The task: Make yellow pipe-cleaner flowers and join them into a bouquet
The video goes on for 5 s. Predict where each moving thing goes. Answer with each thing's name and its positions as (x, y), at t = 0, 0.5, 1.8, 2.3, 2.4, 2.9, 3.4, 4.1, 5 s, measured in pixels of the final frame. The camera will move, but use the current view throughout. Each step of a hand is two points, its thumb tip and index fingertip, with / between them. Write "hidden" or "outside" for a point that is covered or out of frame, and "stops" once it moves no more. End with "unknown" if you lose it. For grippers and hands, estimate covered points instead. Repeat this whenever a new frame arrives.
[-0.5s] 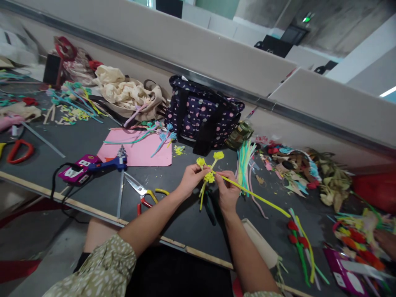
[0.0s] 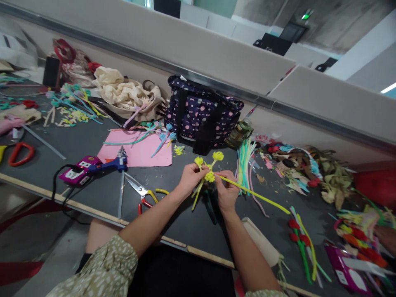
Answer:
yellow pipe-cleaner flower bunch: (208, 172) (207, 169) (215, 183) (211, 178) (211, 178) (211, 179) (211, 181) (212, 177) (212, 173)
left hand: (212, 171)/(209, 170) (208, 169)/(206, 166) (219, 184)/(216, 184) (213, 182)/(210, 181) (213, 181)/(210, 181) (214, 181)/(216, 180) (216, 188)/(210, 188) (217, 180)/(213, 180) (210, 175)/(206, 180)
right hand: (217, 175)/(215, 176) (220, 177)/(218, 175) (232, 171)/(233, 174) (226, 177)/(224, 173) (221, 181)/(218, 174) (222, 178)/(216, 176) (219, 181)/(215, 180) (219, 179)/(216, 179) (211, 169)/(214, 175)

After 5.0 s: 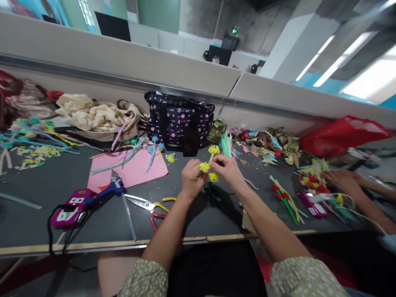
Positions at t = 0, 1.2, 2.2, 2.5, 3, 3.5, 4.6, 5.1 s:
yellow pipe-cleaner flower bunch: (210, 167) (204, 164) (196, 160) (200, 161) (201, 163) (199, 164) (203, 160) (203, 161)
left hand: (210, 169)/(207, 174) (207, 163)/(204, 164) (199, 161)/(196, 161) (203, 162)/(200, 161) (205, 165)/(202, 164) (203, 162)/(201, 164) (206, 162)/(203, 161) (207, 162)/(206, 165)
right hand: (209, 164)/(212, 168) (251, 208)/(246, 193) (206, 160)/(200, 159) (203, 157)/(203, 157) stops

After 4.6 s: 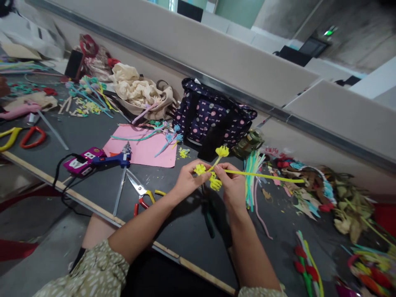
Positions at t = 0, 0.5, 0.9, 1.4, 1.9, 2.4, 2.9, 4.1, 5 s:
yellow pipe-cleaner flower bunch: (212, 170) (212, 171) (212, 172) (212, 171) (205, 168) (204, 172) (206, 174) (221, 193) (210, 177)
left hand: (213, 174)/(211, 171) (215, 175)/(214, 176) (212, 178)/(214, 172) (210, 171)/(211, 171) (208, 167)/(206, 168) (210, 168)/(207, 170) (209, 172)/(207, 172) (219, 194)/(217, 196) (215, 180)/(210, 180)
right hand: (216, 167)/(215, 171) (215, 167)/(216, 168) (219, 165)/(220, 165) (217, 166)/(218, 166) (214, 171)/(216, 168) (221, 182)/(215, 178) (223, 179)/(217, 177) (224, 175)/(230, 180) (221, 175)/(215, 174)

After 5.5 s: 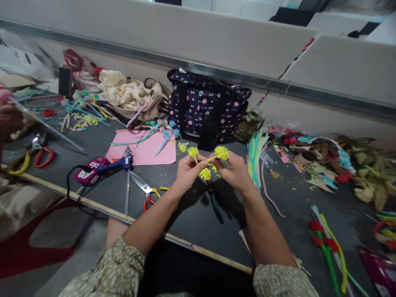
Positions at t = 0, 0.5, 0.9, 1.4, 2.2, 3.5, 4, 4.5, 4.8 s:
yellow pipe-cleaner flower bunch: (206, 163) (205, 161) (205, 162) (205, 163) (207, 163) (211, 175) (215, 165) (210, 158) (210, 156)
left hand: (209, 162)/(208, 163) (204, 160)/(204, 162) (206, 158)/(207, 160) (209, 161)/(208, 162) (205, 167)/(204, 168) (210, 174)/(207, 173) (210, 166)/(206, 168) (207, 162)/(206, 165) (206, 163)/(207, 164)
right hand: (212, 160)/(210, 160) (208, 159)/(207, 161) (211, 157)/(213, 162) (211, 158)/(212, 162) (206, 160)/(207, 164) (212, 167)/(211, 170) (214, 162)/(211, 164) stops

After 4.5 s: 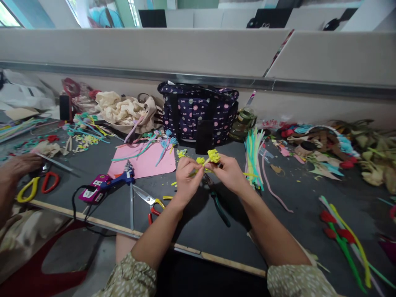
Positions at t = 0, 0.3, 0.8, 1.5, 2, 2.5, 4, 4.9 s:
yellow pipe-cleaner flower bunch: (207, 163) (207, 161) (206, 162) (208, 161) (205, 167) (201, 172) (204, 165) (204, 170)
left hand: (204, 167)/(203, 170) (204, 168)/(205, 169) (202, 166)/(202, 169) (201, 163)/(201, 161) (204, 168)/(203, 163) (204, 170)/(202, 172) (203, 168)/(202, 171) (205, 166)/(205, 170)

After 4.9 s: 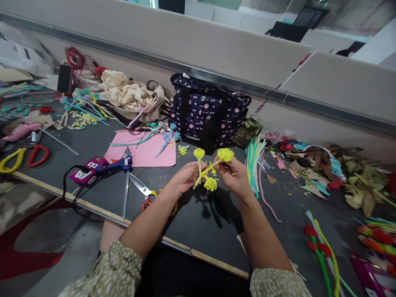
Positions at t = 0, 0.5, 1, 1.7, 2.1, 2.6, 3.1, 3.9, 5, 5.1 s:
yellow pipe-cleaner flower bunch: (209, 169) (204, 176) (206, 176) (211, 170) (211, 168) (214, 166) (212, 161) (219, 162) (212, 161) (212, 161)
left hand: (209, 165)/(208, 169) (207, 171)/(209, 178) (208, 174)/(205, 174) (208, 166)/(206, 169) (209, 167)/(208, 171) (207, 159)/(210, 169) (211, 168)/(204, 168) (212, 173)/(209, 170) (211, 168)/(207, 168) (211, 168)/(207, 170)
right hand: (215, 165)/(214, 167) (213, 168)/(210, 173) (213, 168)/(209, 171) (212, 164)/(212, 169) (211, 164)/(211, 168) (217, 162)/(216, 165) (215, 161)/(214, 164) (222, 159)/(220, 162) (217, 163)/(213, 165) (217, 163)/(214, 165)

